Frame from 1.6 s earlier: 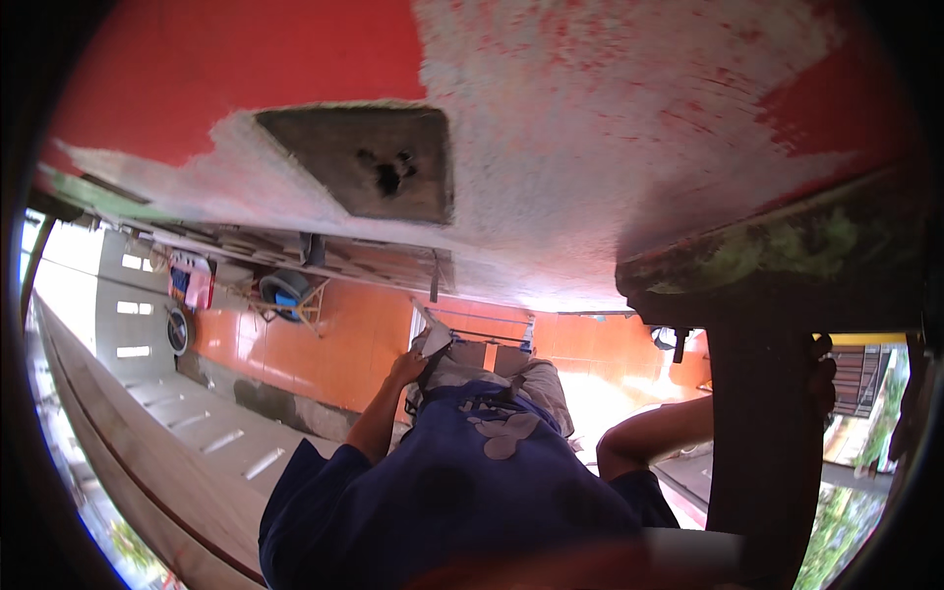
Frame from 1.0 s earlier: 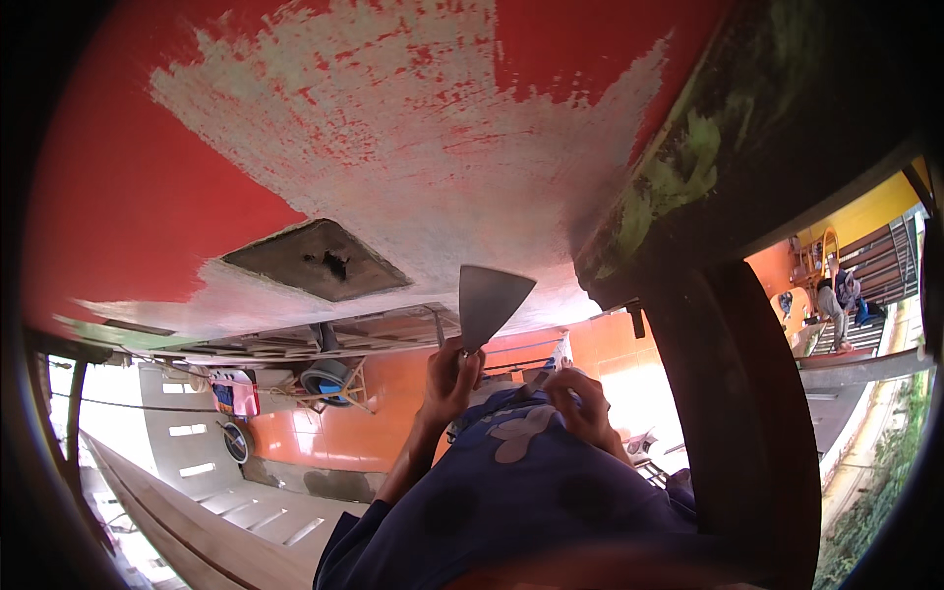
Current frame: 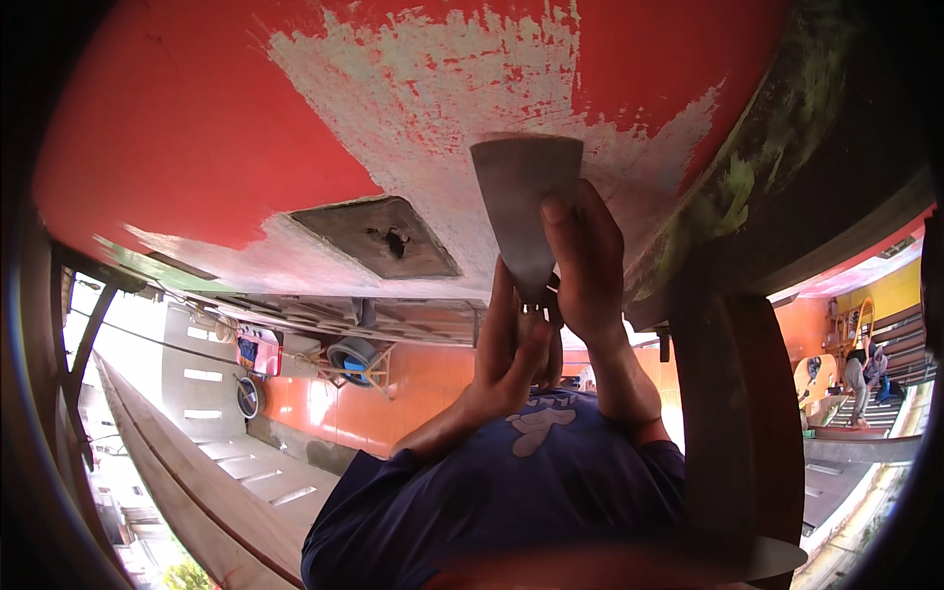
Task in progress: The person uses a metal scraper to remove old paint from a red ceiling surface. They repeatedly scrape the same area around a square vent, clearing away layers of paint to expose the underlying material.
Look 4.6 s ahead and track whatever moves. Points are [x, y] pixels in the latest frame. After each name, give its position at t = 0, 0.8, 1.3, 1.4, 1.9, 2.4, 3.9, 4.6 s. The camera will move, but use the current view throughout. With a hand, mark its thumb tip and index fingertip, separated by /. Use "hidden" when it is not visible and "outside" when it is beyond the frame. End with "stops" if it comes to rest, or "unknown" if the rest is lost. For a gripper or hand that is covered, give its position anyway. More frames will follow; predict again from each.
metal paint scraper: [527, 218] [522, 201] [519, 191] [519, 192] [518, 181] [518, 164] [518, 188] [522, 206]
left hand: [540, 322]/[508, 243] [544, 317]/[477, 233] [547, 326]/[472, 239] [542, 325]/[475, 232] [541, 328]/[482, 228] [547, 318]/[477, 222] [555, 336]/[489, 213] [548, 330]/[486, 236]
right hand: [559, 206]/[541, 204] [554, 174]/[517, 165] [549, 175]/[513, 165] [550, 168]/[512, 156] [547, 164]/[510, 158] [555, 151]/[510, 145] [548, 158]/[509, 150] [555, 182]/[524, 179]

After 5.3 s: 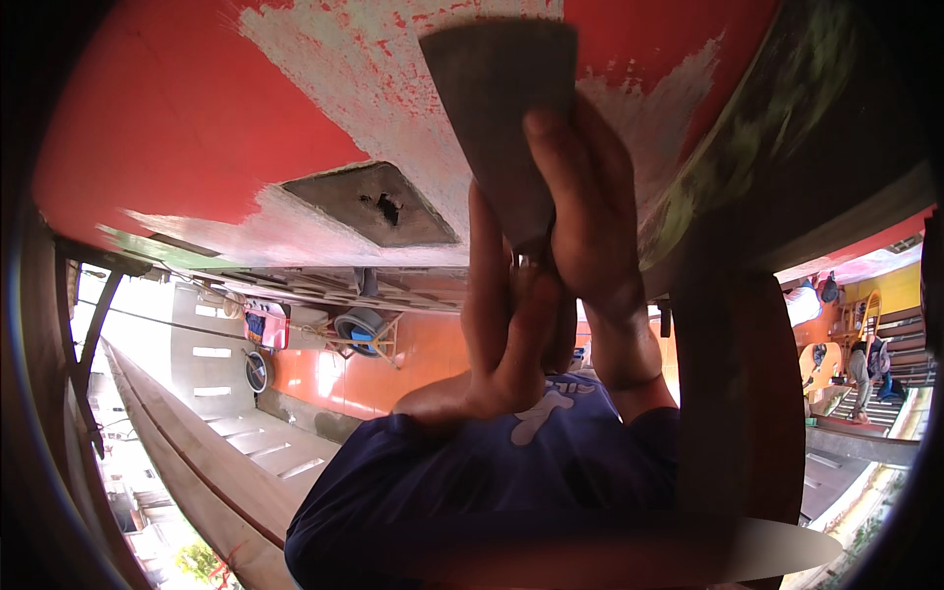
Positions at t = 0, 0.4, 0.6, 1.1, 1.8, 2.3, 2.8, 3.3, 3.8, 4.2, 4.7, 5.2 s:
metal paint scraper: [510, 136] [508, 154] [507, 146] [506, 137] [501, 95] [501, 117] [493, 106] [503, 141] [498, 98] [510, 150] [520, 167] [520, 172]
left hand: [525, 287]/[458, 183] [523, 323]/[491, 203] [519, 302]/[462, 190] [523, 275]/[460, 161] [519, 276]/[458, 156] [524, 286]/[461, 159] [523, 277]/[461, 149] [524, 282]/[462, 153] [528, 282]/[462, 162] [532, 307]/[478, 199] [538, 304]/[485, 200] [542, 296]/[493, 187]
right hand: [539, 116]/[501, 110] [543, 129]/[498, 126] [538, 118]/[501, 113] [546, 83]/[503, 89] [538, 86]/[496, 87] [542, 92]/[500, 87] [539, 90]/[487, 83] [538, 88]/[498, 87] [545, 99]/[497, 96] [536, 148]/[504, 141] [549, 153]/[516, 142] [552, 144]/[520, 138]

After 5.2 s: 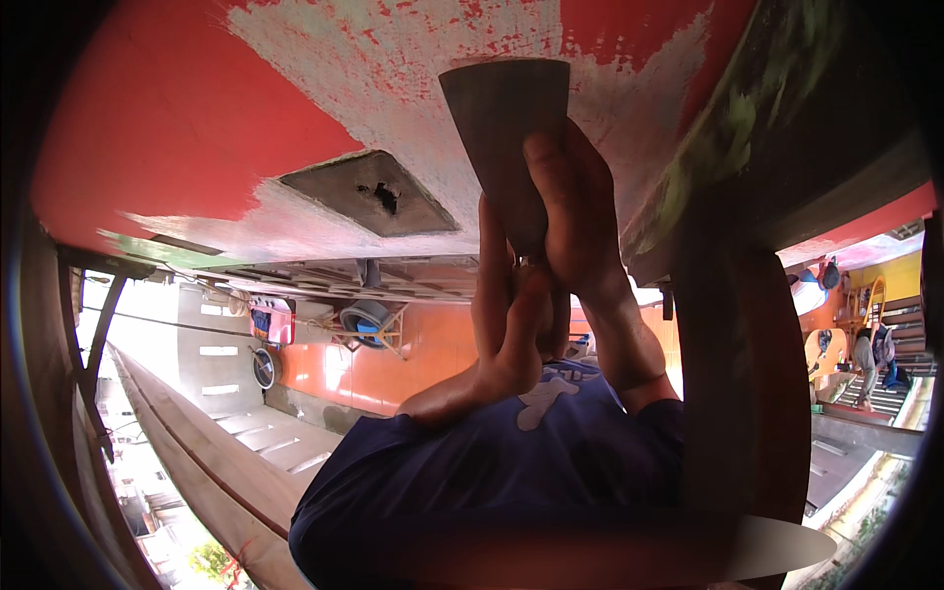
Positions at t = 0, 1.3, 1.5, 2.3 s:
metal paint scraper: [512, 153] [504, 89] [513, 139] [458, 169]
left hand: [536, 276]/[486, 171] [529, 279]/[479, 159] [535, 281]/[486, 163] [498, 279]/[472, 211]
right hand: [542, 124]/[511, 119] [546, 78]/[502, 66] [540, 90]/[503, 80] [480, 176]/[476, 170]

